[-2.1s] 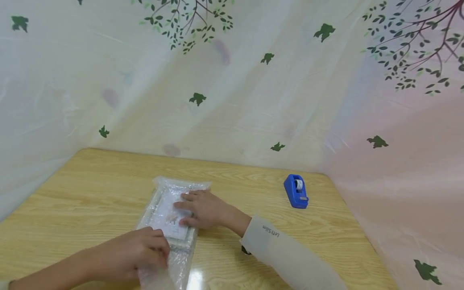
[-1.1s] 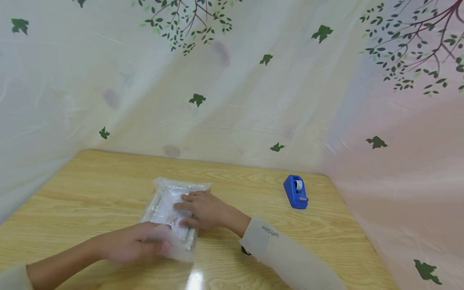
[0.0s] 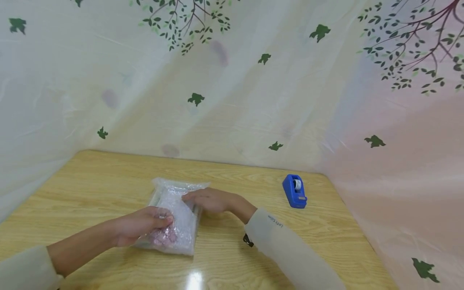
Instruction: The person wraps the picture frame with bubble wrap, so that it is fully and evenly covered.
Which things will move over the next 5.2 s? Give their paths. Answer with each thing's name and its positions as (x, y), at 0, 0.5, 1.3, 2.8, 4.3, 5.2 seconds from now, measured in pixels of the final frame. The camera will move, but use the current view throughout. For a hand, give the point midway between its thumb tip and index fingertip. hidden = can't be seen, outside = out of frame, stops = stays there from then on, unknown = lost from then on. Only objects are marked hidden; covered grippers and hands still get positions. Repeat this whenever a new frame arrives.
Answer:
left hand: (174, 223) (174, 224) (156, 221) (157, 226) (167, 201) (167, 204)
right hand: (186, 199) (185, 211) (184, 215) (187, 218) (184, 220) (186, 214)

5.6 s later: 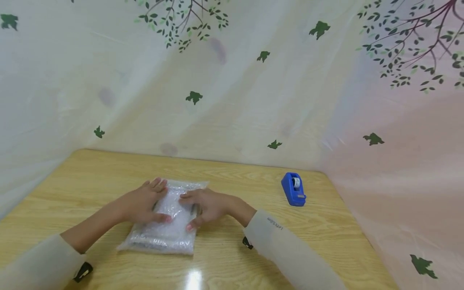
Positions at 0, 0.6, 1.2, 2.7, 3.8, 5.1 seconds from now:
right hand: (184, 213) (184, 214) (185, 213) (189, 211) (265, 190) (303, 186)

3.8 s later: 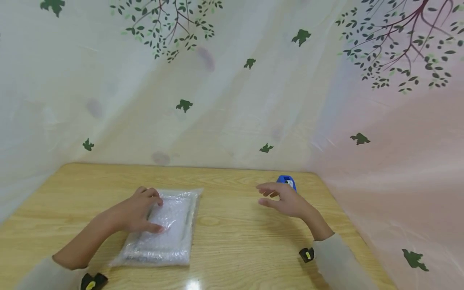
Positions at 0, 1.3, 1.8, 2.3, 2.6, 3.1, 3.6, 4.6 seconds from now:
right hand: (258, 194) (296, 188) (293, 189) (292, 192) (291, 193) (290, 193) (290, 192) (294, 192)

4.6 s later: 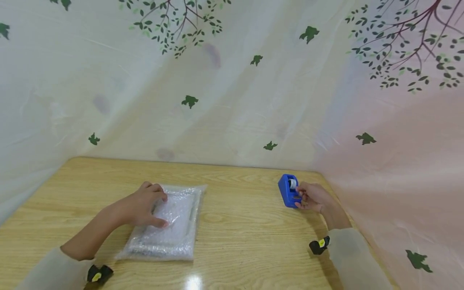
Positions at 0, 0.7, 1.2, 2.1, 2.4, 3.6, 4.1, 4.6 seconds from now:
right hand: (298, 190) (308, 194) (296, 197) (296, 201) (295, 201) (295, 203) (296, 199) (297, 197)

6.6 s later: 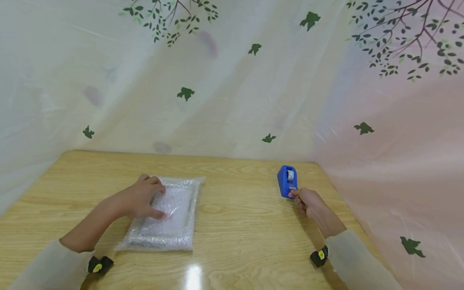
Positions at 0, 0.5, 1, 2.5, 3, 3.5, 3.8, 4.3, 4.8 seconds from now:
strip of clear tape: (292, 190) (293, 190) (292, 190) (226, 185) (200, 186) (187, 187) (180, 192) (175, 195) (177, 196)
right hand: (291, 194) (292, 194) (288, 195) (224, 185) (197, 185) (185, 183) (181, 186) (175, 191) (178, 189)

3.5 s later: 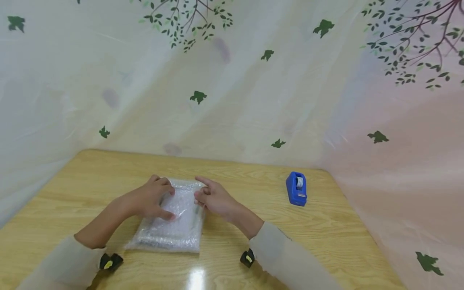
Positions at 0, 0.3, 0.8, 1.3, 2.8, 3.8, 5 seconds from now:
strip of clear tape: (197, 189) (190, 193) (185, 196) (187, 197) (187, 202) (185, 205) (182, 207)
right hand: (195, 185) (191, 187) (185, 192) (189, 191) (192, 197) (191, 200) (188, 219)

